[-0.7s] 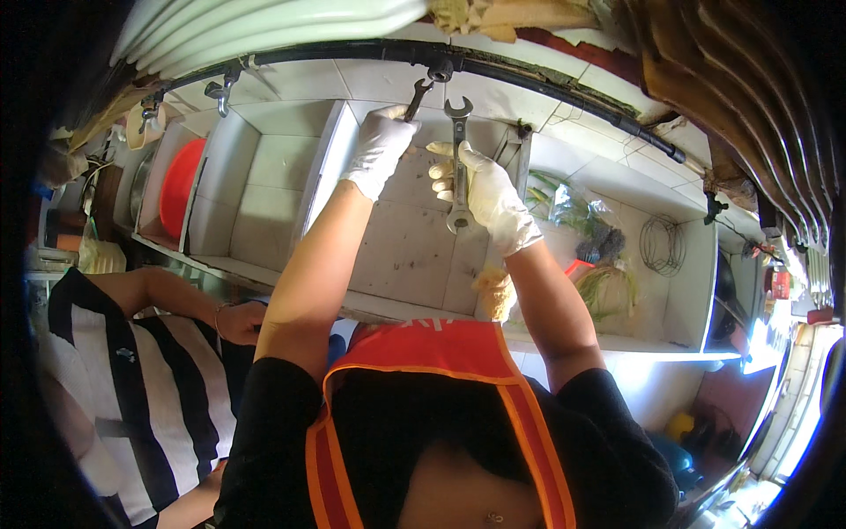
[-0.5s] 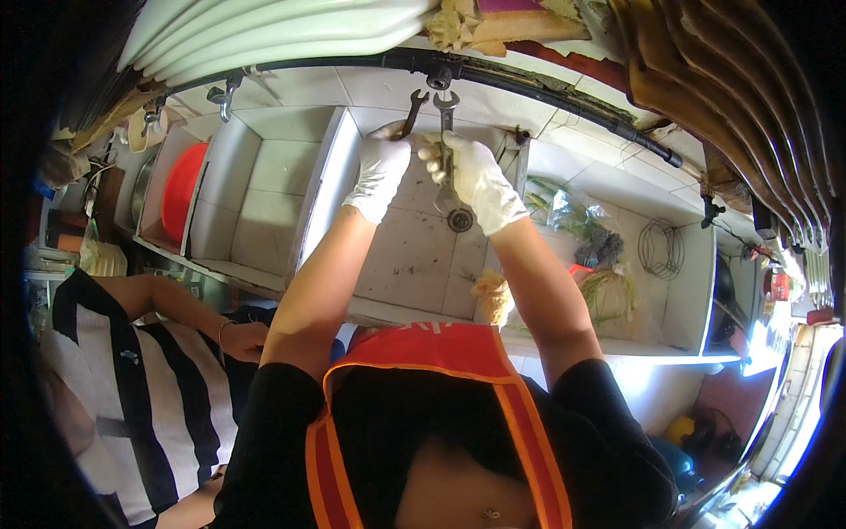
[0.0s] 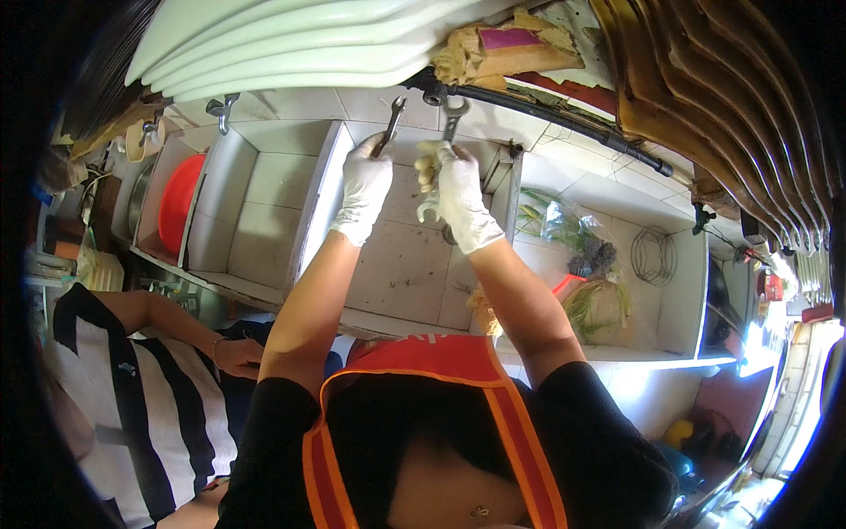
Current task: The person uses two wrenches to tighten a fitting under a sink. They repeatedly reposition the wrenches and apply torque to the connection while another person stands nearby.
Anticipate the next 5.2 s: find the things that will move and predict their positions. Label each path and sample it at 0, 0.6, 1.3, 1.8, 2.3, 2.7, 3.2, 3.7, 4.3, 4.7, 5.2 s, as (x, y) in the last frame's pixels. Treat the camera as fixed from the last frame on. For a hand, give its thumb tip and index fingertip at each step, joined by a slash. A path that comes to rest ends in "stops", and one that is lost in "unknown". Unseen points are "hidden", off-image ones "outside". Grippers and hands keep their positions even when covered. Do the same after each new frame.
small dark open-end wrench: (389, 131) (403, 117) (413, 125) (425, 127) (429, 124) (432, 122) (435, 120) (433, 119) (372, 144) (365, 113) hidden
large silver double open-end wrench: (443, 156) (464, 134) (440, 166) (440, 161) (429, 147) (421, 139) (395, 139) (411, 141) (415, 146) (420, 140) (422, 146)
left hand: (389, 147)/(390, 139) (406, 123)/(406, 123) (414, 143)/(415, 136) (422, 139)/(427, 144) (422, 131)/(430, 131) (495, 138)/(508, 140) (503, 138)/(525, 134) (427, 160)/(426, 156) (377, 158)/(384, 164) (378, 120)/(379, 132) (408, 73)/(404, 81)
right hand: (443, 145)/(426, 149) (458, 135)/(451, 129) (437, 154)/(421, 156) (440, 148)/(423, 154) (433, 130)/(423, 130) (416, 133)/(404, 138) (445, 138)/(390, 120) (405, 122)/(395, 134) (433, 131)/(403, 148) (421, 134)/(410, 158) (421, 139)/(416, 161)

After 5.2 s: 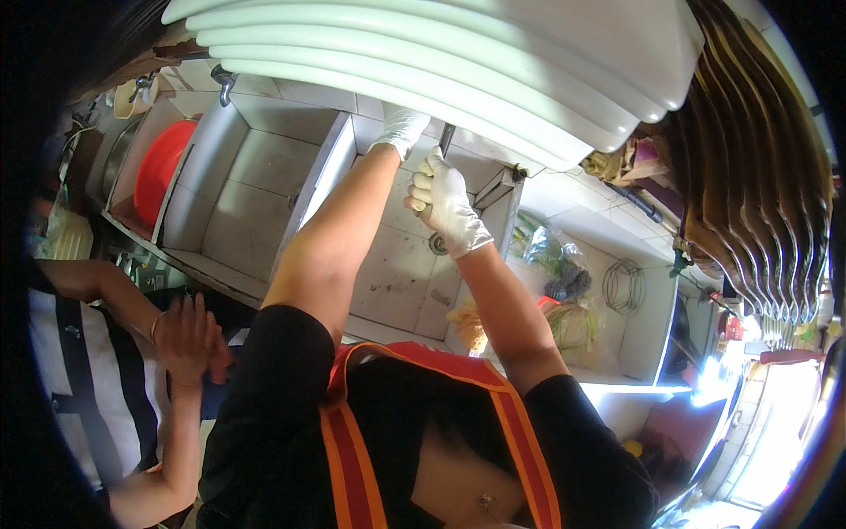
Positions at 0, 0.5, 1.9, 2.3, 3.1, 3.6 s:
small dark open-end wrench: hidden hidden (392, 194) (387, 200) (372, 201) (385, 214)
left hand: (435, 79)/(427, 85) (439, 82)/(429, 85) (390, 213)/(401, 224) (386, 216)/(397, 226) (371, 220)/(383, 229) (385, 227)/(395, 233)
right hand: (437, 151)/(432, 173) (421, 149)/(417, 178) (438, 154)/(428, 174) (447, 146)/(432, 173) (431, 150)/(420, 171) (451, 153)/(457, 180)

